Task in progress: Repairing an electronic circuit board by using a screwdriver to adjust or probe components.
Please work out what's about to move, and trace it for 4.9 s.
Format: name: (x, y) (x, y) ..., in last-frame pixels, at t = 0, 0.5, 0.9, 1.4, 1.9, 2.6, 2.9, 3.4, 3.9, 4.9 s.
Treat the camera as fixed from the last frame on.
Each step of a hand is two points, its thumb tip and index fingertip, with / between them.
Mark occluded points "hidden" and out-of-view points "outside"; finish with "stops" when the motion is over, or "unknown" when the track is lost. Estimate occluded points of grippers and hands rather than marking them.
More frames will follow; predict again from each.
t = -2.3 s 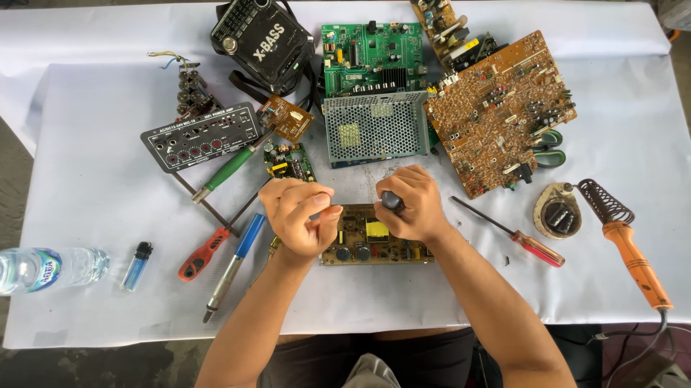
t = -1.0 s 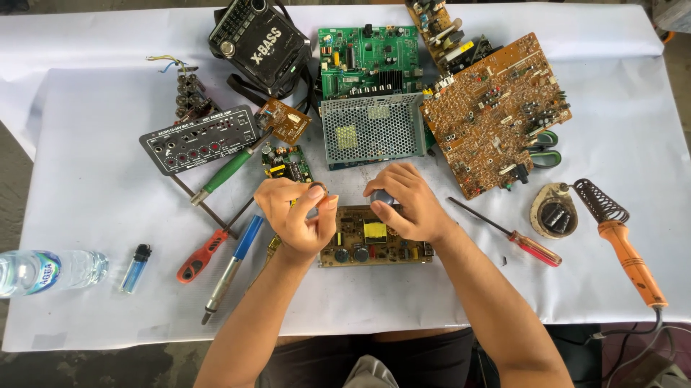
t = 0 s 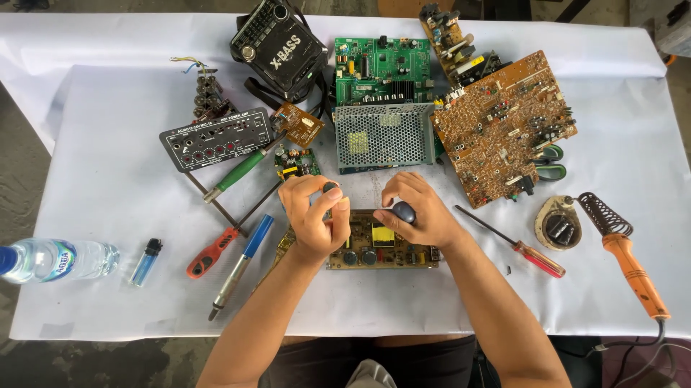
dark blue-handled screwdriver: (402, 211) (397, 201) (391, 205) (387, 207) (385, 206) (397, 211) (400, 210) (376, 227) (373, 231) (372, 234)
left hand: (338, 198)/(342, 191) (337, 198)/(341, 190) (328, 203)/(340, 189) (341, 195)/(340, 186) (336, 196)/(336, 192) (324, 219)/(341, 197) (325, 210)/(343, 193) (328, 206)/(344, 189) (338, 200)/(338, 185) (330, 210)/(341, 192)
right hand: (376, 213)/(383, 207) (391, 206)/(374, 195) (396, 205)/(369, 194) (384, 215)/(379, 195) (390, 205)/(368, 198) (377, 219)/(379, 210) (383, 217)/(385, 206) (360, 250)/(363, 223) (360, 240)/(352, 229) (364, 247)/(356, 230)

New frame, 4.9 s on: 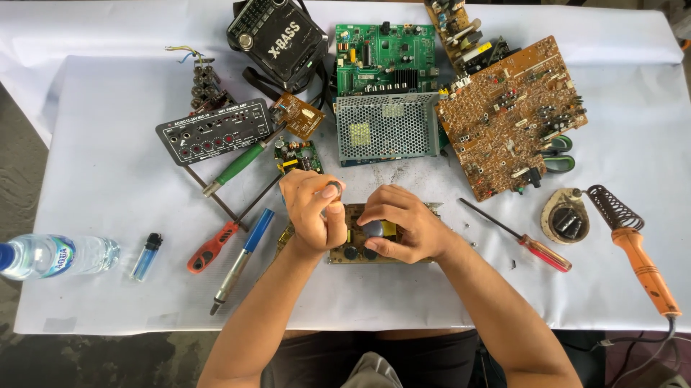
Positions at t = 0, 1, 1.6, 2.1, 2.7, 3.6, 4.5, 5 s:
left hand: (330, 205)/(341, 186) (327, 205)/(347, 185) (333, 206)/(354, 190) (346, 189)/(340, 188) (347, 193)/(345, 187) (343, 208)/(343, 188) (324, 204)/(341, 185) (339, 217)/(339, 186)
right hand: (365, 242)/(357, 224) (375, 229)/(359, 224) (374, 237)/(358, 232) (361, 228)/(353, 217) (367, 234)/(364, 214) stops

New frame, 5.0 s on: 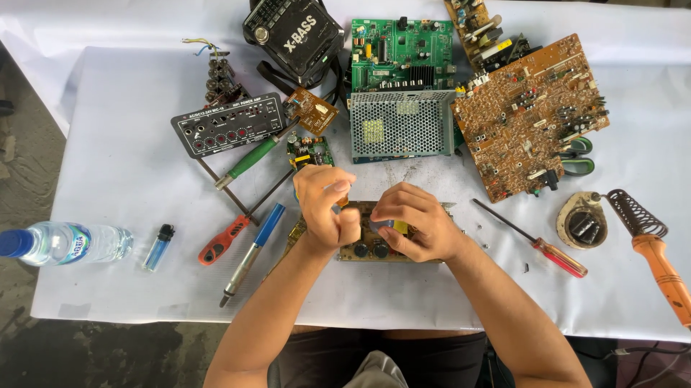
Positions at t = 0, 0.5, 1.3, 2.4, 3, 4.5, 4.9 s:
orange-handled screwdriver: (341, 197) (343, 181) (344, 191) (339, 192) (341, 188) stops
left hand: (352, 215)/(353, 184) (345, 192)/(358, 175) (343, 202)/(358, 178) (358, 187)/(352, 185) (362, 188)/(359, 185) (357, 194)/(359, 183) (360, 185)/(353, 179)
right hand: (379, 230)/(369, 221) (381, 234)/(371, 217) (380, 235)/(380, 221) (379, 235)/(370, 225) (370, 241)/(374, 229) (371, 242)/(363, 221) (371, 232)/(371, 217)

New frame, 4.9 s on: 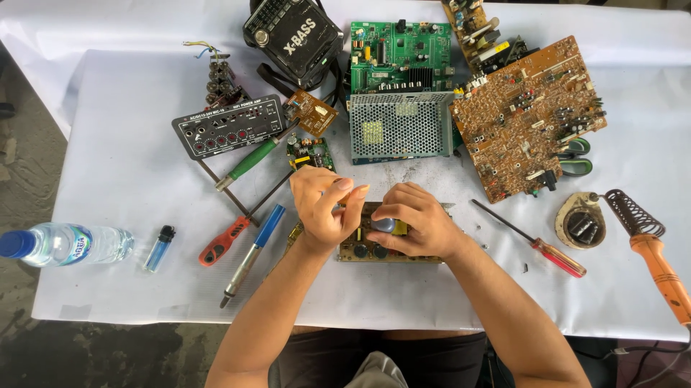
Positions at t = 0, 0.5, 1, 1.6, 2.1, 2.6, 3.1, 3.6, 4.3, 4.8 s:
left hand: (359, 185)/(353, 180) (356, 189)/(358, 184) (347, 190)/(360, 175) (355, 189)/(363, 180) (354, 185)/(358, 180) (341, 197)/(344, 178) (341, 193)/(347, 174) (342, 191)/(347, 170) stops

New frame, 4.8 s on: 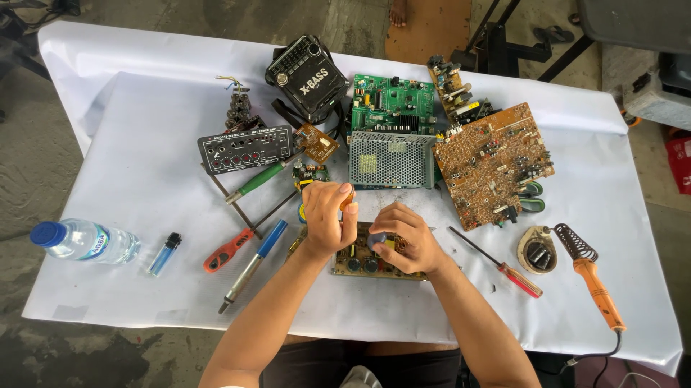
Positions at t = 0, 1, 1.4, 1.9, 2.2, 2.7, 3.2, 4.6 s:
dark blue-handled screwdriver: (377, 240) (376, 243) (377, 243) (376, 242) (376, 242) (379, 242) (376, 242) (426, 227)
orange-handled screwdriver: (347, 198) (345, 200) (344, 201) (346, 200) (345, 195) (348, 196) (349, 196) (342, 233)
left hand: (350, 203)/(352, 185) (348, 209)/(353, 194) (357, 204)/(352, 196) (357, 206)/(353, 196) (348, 206)/(356, 192) (355, 205)/(356, 195) (358, 205)/(355, 194) (350, 245)/(344, 230)
right hand: (374, 245)/(369, 233) (377, 248)/(367, 238) (374, 248)/(367, 238) (369, 252)/(374, 236) (377, 244)/(369, 235) (380, 242)/(366, 236) (369, 248)/(363, 237) (412, 222)/(410, 223)

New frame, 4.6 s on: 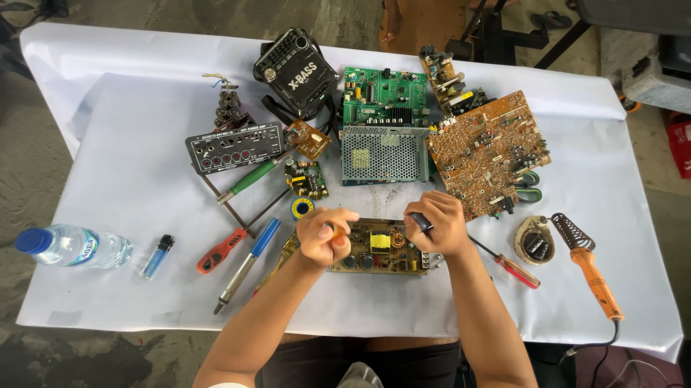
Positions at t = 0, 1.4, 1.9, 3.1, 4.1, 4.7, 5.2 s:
dark blue-handled screwdriver: (420, 221) (425, 219) (405, 235) (406, 242) stops
orange-handled screwdriver: (334, 230) (361, 228) (353, 222) (357, 212) stops
left hand: (343, 241)/(336, 227) (368, 244)/(364, 221) (363, 236)/(355, 206) (369, 223)/(359, 203) stops
right hand: (406, 217)/(404, 217) (411, 214)/(409, 216) (395, 233)/(392, 235) (395, 254)/(396, 250) stops

